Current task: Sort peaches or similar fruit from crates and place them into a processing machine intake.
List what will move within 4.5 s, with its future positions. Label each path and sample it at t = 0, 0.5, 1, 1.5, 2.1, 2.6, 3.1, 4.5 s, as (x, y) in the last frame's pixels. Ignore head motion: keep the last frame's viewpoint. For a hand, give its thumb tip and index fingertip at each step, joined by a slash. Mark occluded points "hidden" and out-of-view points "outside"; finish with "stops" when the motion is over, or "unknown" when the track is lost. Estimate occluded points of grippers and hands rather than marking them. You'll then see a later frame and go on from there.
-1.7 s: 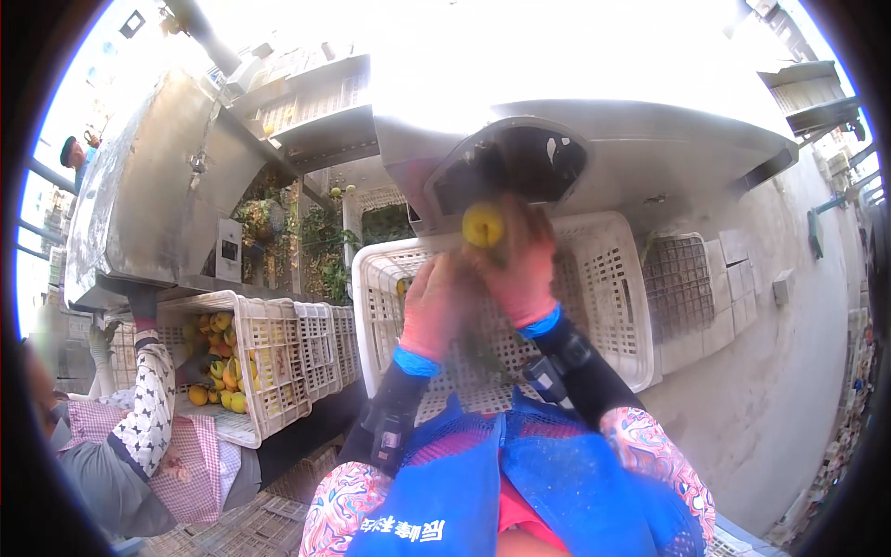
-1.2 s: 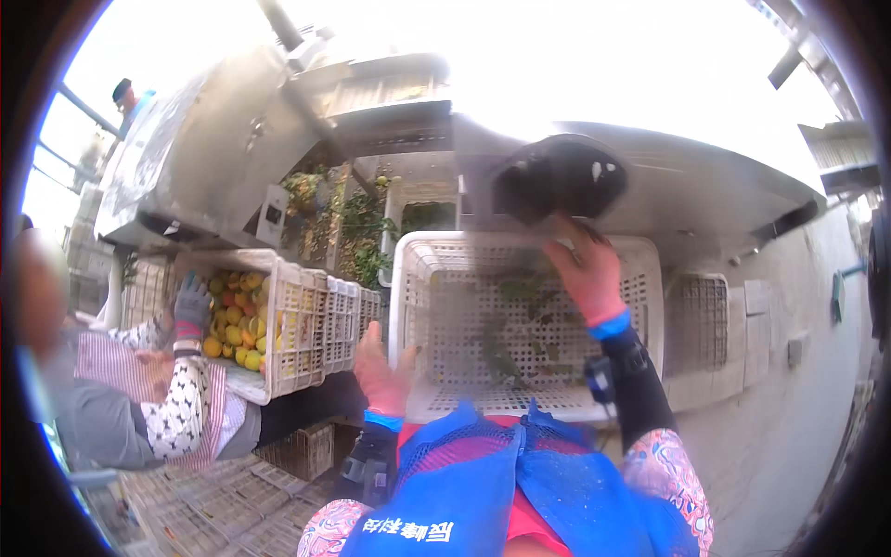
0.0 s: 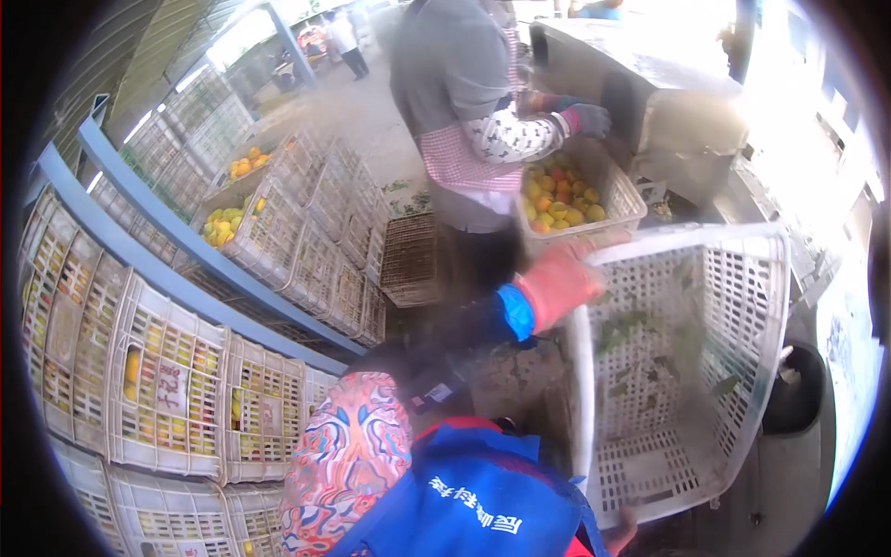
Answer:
white plastic crate with leaves: (675, 365) (714, 268) (745, 86) (689, 74) (661, 58) (661, 58) (661, 58) hidden
white plastic crate of peaches: (574, 202) (574, 202) (574, 202) (574, 202) (574, 202) (574, 202) (574, 202) (592, 224)
left hand: (596, 287)/(626, 239) (679, 25)/outside (682, 22)/outside (567, 262)/(577, 247) (554, 269)/(570, 257) (514, 310)/(524, 289) (496, 318)/(496, 302) (536, 148)/(558, 158)
right hand: (626, 495)/(637, 474) (639, 422)/(654, 395) (785, 165)/(805, 128) (767, 51)/(763, 47) (668, 97)/(670, 93) (642, 349)/(636, 349) (594, 254)/(587, 265) (647, 315)/(633, 327)

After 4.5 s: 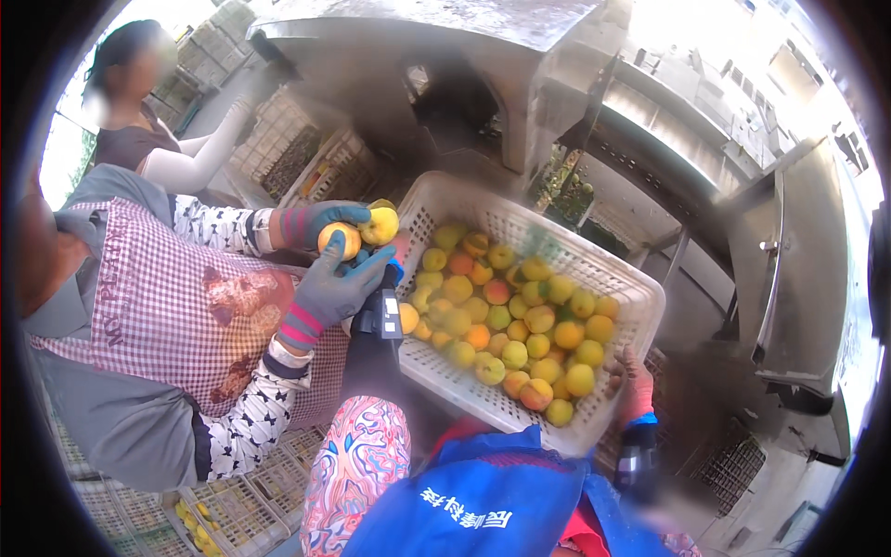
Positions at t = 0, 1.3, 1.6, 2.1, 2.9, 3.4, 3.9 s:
white plastic crate of peaches: (515, 313) (560, 299) (589, 308) (597, 311) stops
left hand: (353, 235)/(394, 230) (471, 240)/(469, 235) (532, 256)/(519, 250) (553, 287)/(538, 270) (550, 320)/(537, 297) (583, 289)/(587, 294) (584, 286)/(592, 296)
right hand: (629, 344)/(614, 352) (656, 310)/(650, 316) (674, 341)/(685, 334) (580, 289)/(589, 268) (601, 302)/(620, 282) (616, 312)/(616, 297) (594, 361)/(588, 353)

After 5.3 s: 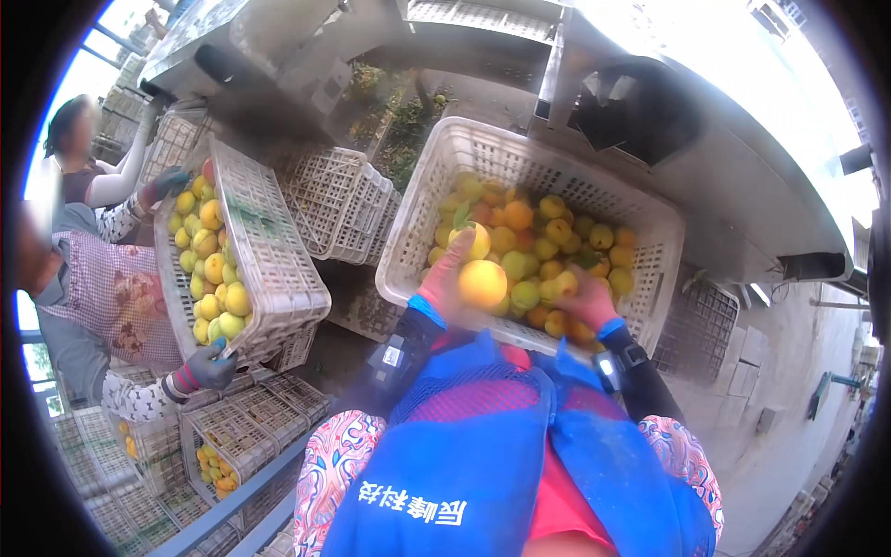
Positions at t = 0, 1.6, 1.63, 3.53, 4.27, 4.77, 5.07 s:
white plastic crate of peaches: (532, 248) (601, 277) (603, 281) (571, 251) stops
golden peach: hidden hidden hidden (580, 139) (633, 34) hidden hidden
orange peach: hidden hidden hidden hidden (559, 221) (552, 216) (559, 185)
left hand: (460, 228)/(477, 234) (511, 221)/(512, 216) (514, 222)/(513, 216) (529, 166)/(553, 153) (507, 245)/(506, 236) (536, 210)/(540, 198) (551, 165)/(564, 158)
right hand: (562, 296)/(573, 265) (740, 340)/(751, 346) (733, 345)/(752, 349) (559, 172)/(613, 138) (610, 117)/(635, 93) (555, 202)/(560, 201) (544, 192)/(585, 164)

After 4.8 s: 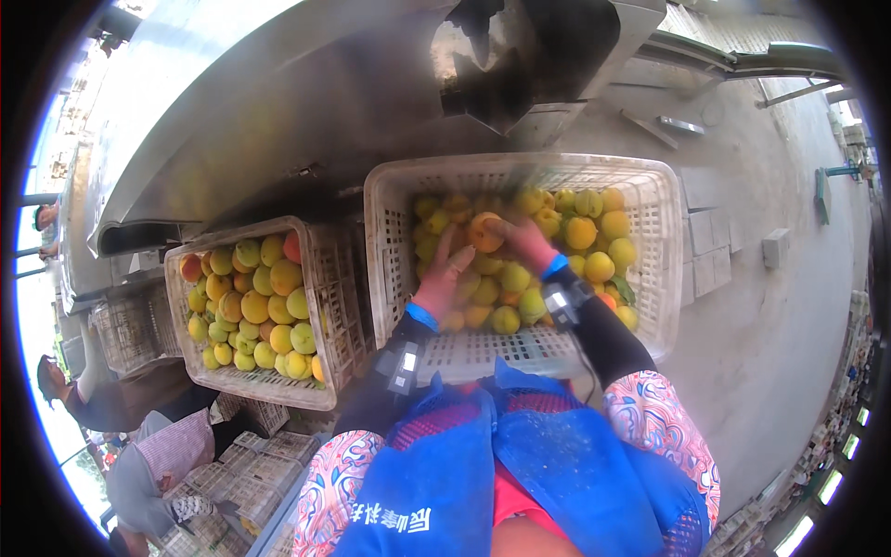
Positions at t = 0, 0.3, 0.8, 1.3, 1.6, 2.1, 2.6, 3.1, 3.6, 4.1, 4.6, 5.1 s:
orange peach: (486, 233) (485, 231) (489, 117) hidden hidden hidden hidden hidden hidden hidden hidden hidden
yellow creased peach: hidden hidden hidden hidden hidden (500, 235) (476, 266) (485, 242) (504, 101) hidden hidden hidden
pale green peach: hidden hidden hidden hidden hidden (461, 247) (428, 273) (428, 221) (425, 241) (440, 235) (465, 224) (496, 90)
yellow-green peach: hidden hidden hidden hidden hidden (477, 288) (440, 321) (430, 273) (437, 285) (442, 299) (457, 275) (452, 248)
left hand: (470, 247)/(465, 223) (469, 227)/(473, 194) (417, 249)/(413, 236) (458, 228)/(438, 232) (465, 230)/(441, 220) (443, 246)/(486, 235) (374, 280)/(454, 242) (368, 207)/(453, 186) (387, 240)/(442, 225) (405, 225)/(457, 213) (435, 205)/(477, 206) (421, 207)/(466, 204)
right hand: (483, 225)/(484, 209) (476, 255)/(499, 190) (466, 126)/(509, 74) (520, 187)/(529, 165) (519, 205)/(541, 183) (493, 251)/(504, 206) (472, 297)/(485, 222) (485, 272)/(502, 191) (482, 92)/(526, 51) (444, 266)/(445, 191) (456, 264)/(484, 185) (473, 101)/(513, 51)

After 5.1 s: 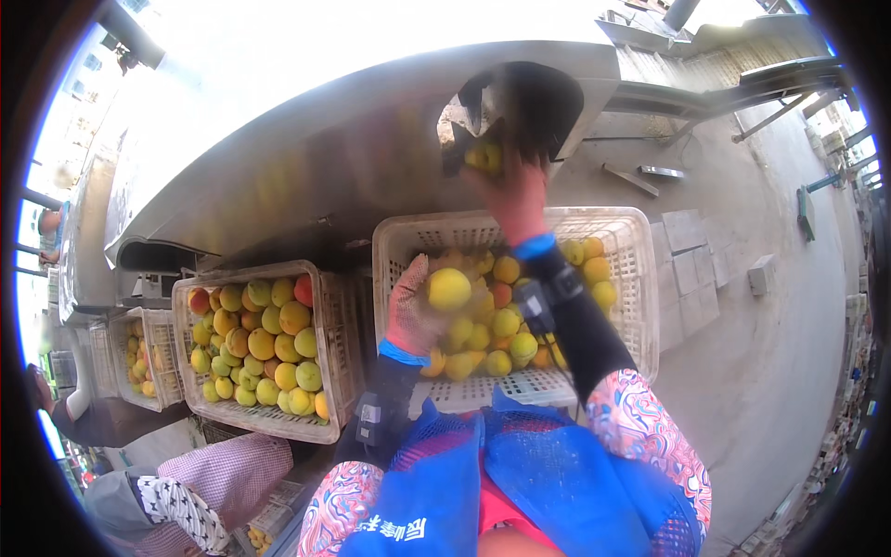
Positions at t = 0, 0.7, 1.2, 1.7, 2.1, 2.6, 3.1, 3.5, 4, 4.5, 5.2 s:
white plastic crate of peaches: (515, 309) (515, 309) (515, 309) (509, 310) (507, 300) (480, 320) (394, 381) stops
yellow-green peach: (448, 290) (469, 245) hidden hidden hidden hidden hidden hidden hidden hidden hidden
left hand: (423, 256)/(459, 253) (435, 233)/(463, 216) (421, 277)/(397, 251) (385, 297)/(363, 271) (370, 299)/(348, 280) (385, 302)/(378, 302) (387, 318)/(370, 302) (396, 345)/(367, 317) (395, 357)/(353, 317) (390, 354)/(355, 318) (407, 346)/(402, 335)
right hand: (464, 167)/(497, 123) (456, 268)/(484, 209) (472, 154)/(499, 107) (636, 275)/(652, 263) (617, 235)/(632, 220) (545, 269)/(553, 270) (456, 289)/(461, 286) (433, 298)/(437, 291) (423, 304)/(427, 294) (405, 313)/(408, 300) (439, 282)/(445, 269)

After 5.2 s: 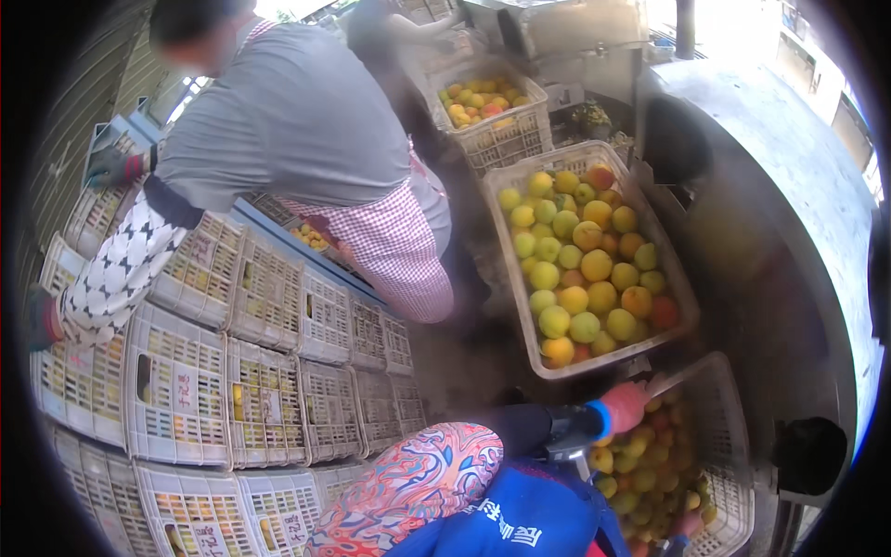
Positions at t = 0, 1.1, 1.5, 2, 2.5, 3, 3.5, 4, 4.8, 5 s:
large golden peach: hidden (620, 298) (608, 341) (623, 354) (628, 268) (666, 185) hidden hidden hidden hidden
green leaf: hidden (630, 267) (660, 318) hidden hidden hidden hidden hidden hidden hidden
large yellow peach: hidden (590, 326) (580, 350) (592, 366) (591, 287) (580, 200) (605, 180) (653, 181) hidden hidden
red-blushed peach: hidden hidden hidden hidden hidden hidden hidden hidden (581, 202) (594, 186)
yellow-green peach: hidden hidden hidden hidden hidden hidden hidden hidden (635, 230) (628, 208)
left hand: (633, 414)/(638, 405) (622, 257)/(647, 294) (628, 299)/(632, 341) (647, 302)/(647, 367) (629, 225)/(643, 270) (577, 167)/(602, 197) (602, 159)/(620, 179) (603, 219)/(616, 214) (578, 214)/(600, 204) (586, 178)/(608, 186)
right hand: (685, 426)/(688, 423) (601, 308)/(649, 294) (644, 318)/(645, 311) (623, 393)/(678, 380) (605, 269)/(663, 261) (646, 183)/(694, 190) (631, 176)/(671, 166) (636, 175)/(675, 182) (629, 221)/(644, 232) (624, 205)/(638, 217)

